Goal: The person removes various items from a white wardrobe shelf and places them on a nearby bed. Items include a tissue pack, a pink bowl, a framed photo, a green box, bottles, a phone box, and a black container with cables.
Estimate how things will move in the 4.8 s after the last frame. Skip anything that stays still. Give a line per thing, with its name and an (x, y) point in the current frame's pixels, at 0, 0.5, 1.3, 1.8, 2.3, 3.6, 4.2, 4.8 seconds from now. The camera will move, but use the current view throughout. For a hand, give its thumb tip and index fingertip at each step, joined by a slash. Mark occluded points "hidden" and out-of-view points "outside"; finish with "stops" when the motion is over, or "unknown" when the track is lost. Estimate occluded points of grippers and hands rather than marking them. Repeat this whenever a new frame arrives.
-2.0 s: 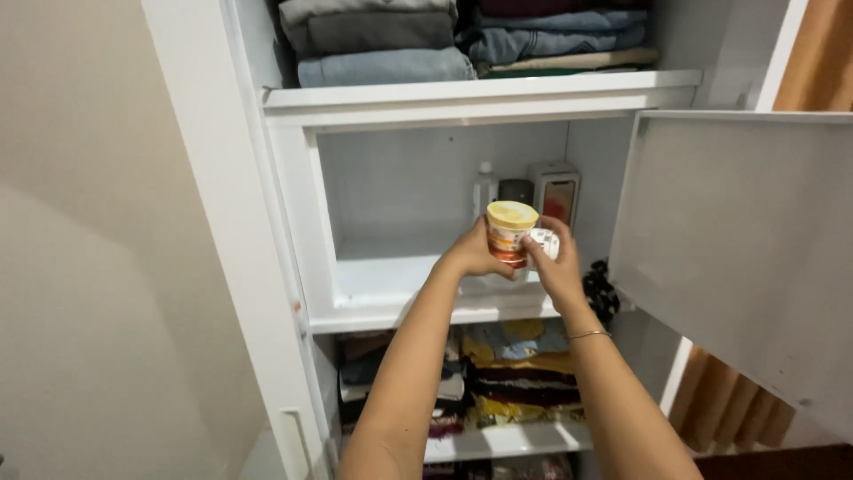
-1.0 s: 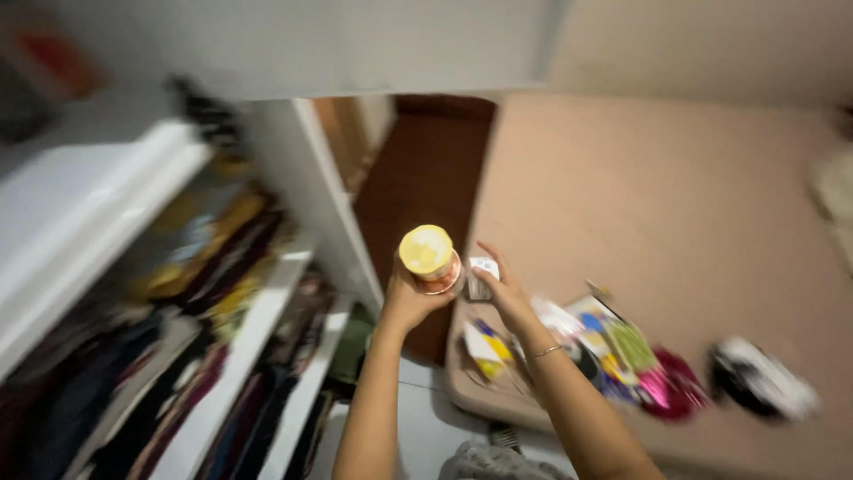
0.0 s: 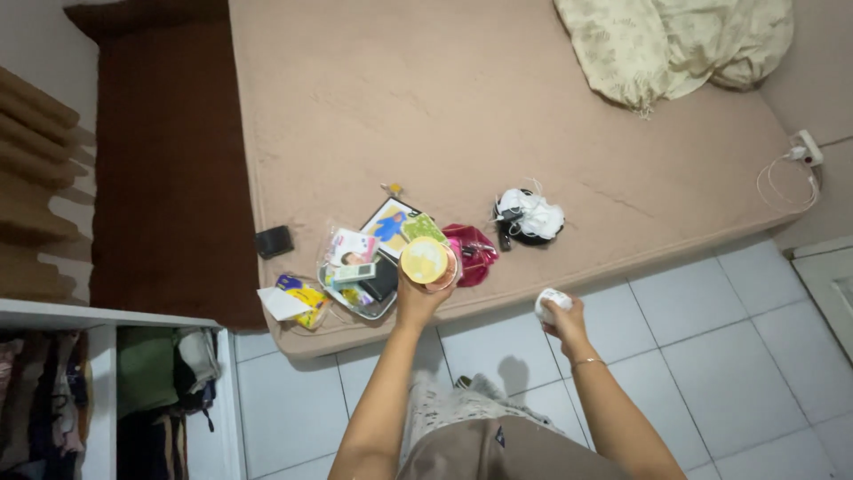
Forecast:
small jar with yellow lid: (424, 261) (447, 228) (491, 224) (525, 233) (540, 240) (548, 240) stops
round tub with orange lid: (441, 273) (468, 235) (513, 217) (535, 239) (541, 243) (504, 255) (551, 251) (551, 251)
small white container: (550, 305) (531, 278) (526, 240) (510, 229) stops
left hand: (455, 281)/(413, 246) (478, 243)/(444, 220) (520, 228)/(484, 218) (541, 248)/(505, 227) (554, 250)/(518, 225) (513, 272)/(483, 248) (519, 304)/(486, 287) (488, 408)/(447, 418)
right hand: (543, 298)/(562, 295) (528, 263)/(540, 261) (537, 228)/(562, 196) (543, 227)/(535, 222) (549, 238)/(541, 230) (596, 246)/(601, 248) (558, 245)/(552, 235) (483, 307)/(473, 299)

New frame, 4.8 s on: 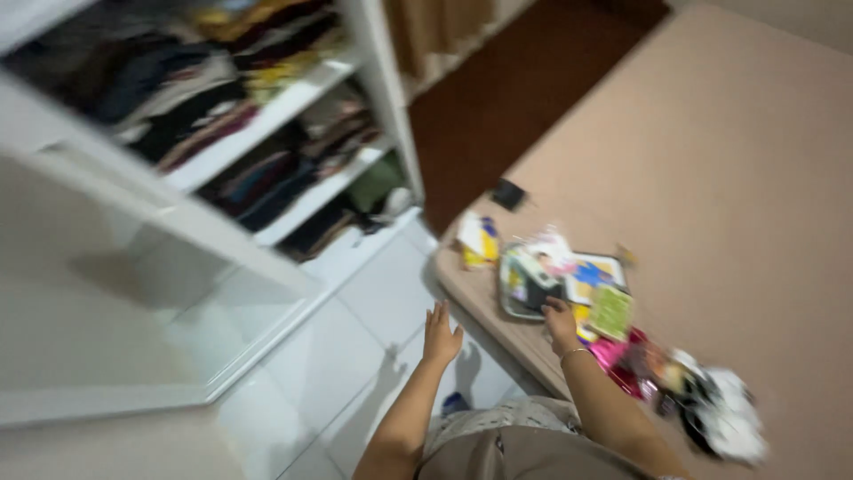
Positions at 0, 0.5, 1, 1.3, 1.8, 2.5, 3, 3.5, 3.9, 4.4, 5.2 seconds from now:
left hand: (467, 326)/(446, 293) (327, 237)/(295, 217) (284, 65)/(242, 32) outside outside outside outside outside outside outside outside
right hand: (543, 305)/(544, 296) (398, 198)/(400, 180) (341, 34)/(340, 11) outside outside outside outside outside outside outside outside

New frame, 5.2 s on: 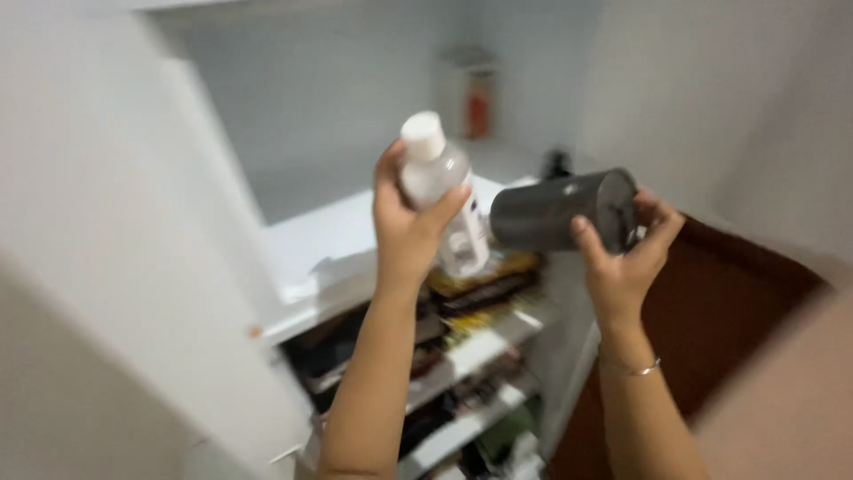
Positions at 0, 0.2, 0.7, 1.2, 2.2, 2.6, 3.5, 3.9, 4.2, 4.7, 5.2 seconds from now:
clear bottle with white cap: (444, 196) (523, 297) outside outside outside outside outside outside outside stops
dark gray cylindrical speaker: (562, 213) (642, 334) outside outside outside outside stops
left hand: (464, 191)/(411, 141) (549, 315)/(498, 242) outside/(692, 452) outside outside outside outside outside outside outside outside
right hand: (578, 220)/(638, 204) (652, 346)/(721, 336) outside outside outside outside outside outside outside outside outside

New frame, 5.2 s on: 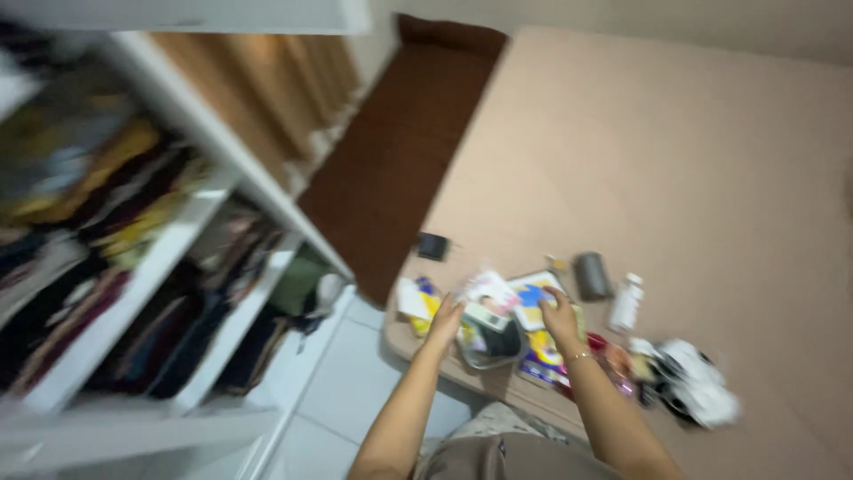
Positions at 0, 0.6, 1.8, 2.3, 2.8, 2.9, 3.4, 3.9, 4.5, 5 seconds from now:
white phone box with orange screen picture: hidden hidden outside outside outside outside outside outside outside (170, 149)
white phone box with red phone picture: hidden hidden outside outside outside outside outside outside outside (145, 101)
left hand: (466, 298)/(459, 283) (285, 323)/(277, 312) outside outside outside outside outside outside outside (103, 155)/(66, 131)
right hand: (535, 299)/(542, 283) (372, 266)/(372, 250) outside outside outside outside outside outside outside (217, 153)/(245, 116)

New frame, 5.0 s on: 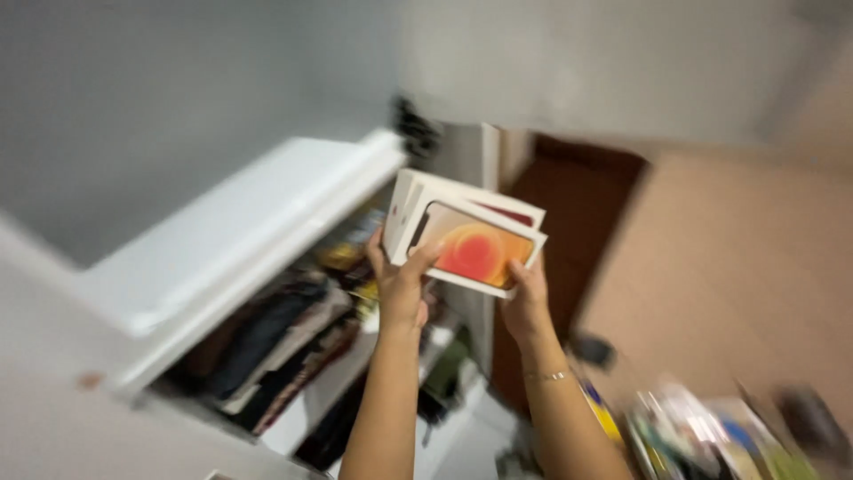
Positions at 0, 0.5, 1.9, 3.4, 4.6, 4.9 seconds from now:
white phone box with orange screen picture: (473, 249) (605, 392) outside outside stops
white phone box with red phone picture: (467, 208) (646, 384) (754, 478) outside outside outside
white tissue sheet: hidden hidden (730, 353) (730, 353) (722, 404) (770, 451)
left hand: (436, 248)/(393, 222) (585, 378)/(557, 360) outside (669, 447)/(661, 450) (677, 457)/(680, 453) (728, 470)/(721, 464)
right hand: (515, 260)/(525, 229) (649, 411)/(649, 394) outside outside (723, 468)/(721, 464) (737, 454)/(727, 448)

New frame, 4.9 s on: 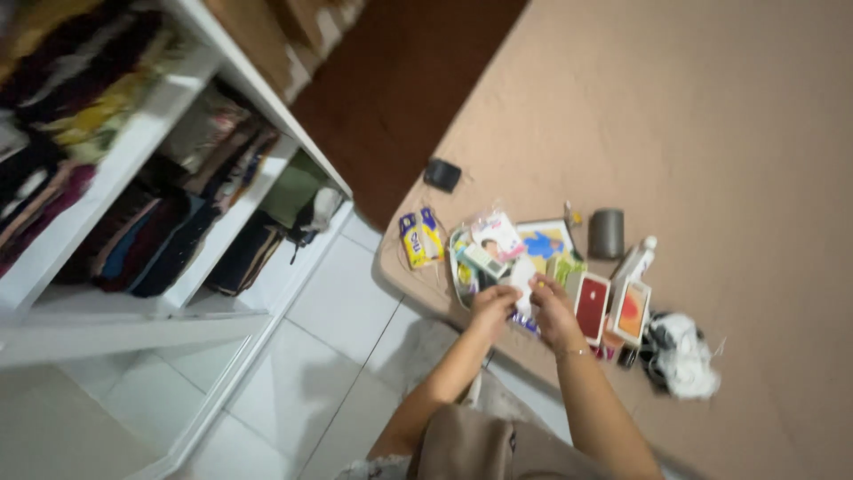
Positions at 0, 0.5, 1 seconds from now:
white tissue sheet: (522, 284) (503, 349) (413, 335)
left hand: (521, 292)/(519, 287) (488, 304)/(487, 293) (410, 295)/(417, 286)
right hand: (533, 278)/(533, 271) (509, 304)/(507, 287) (430, 281)/(422, 270)

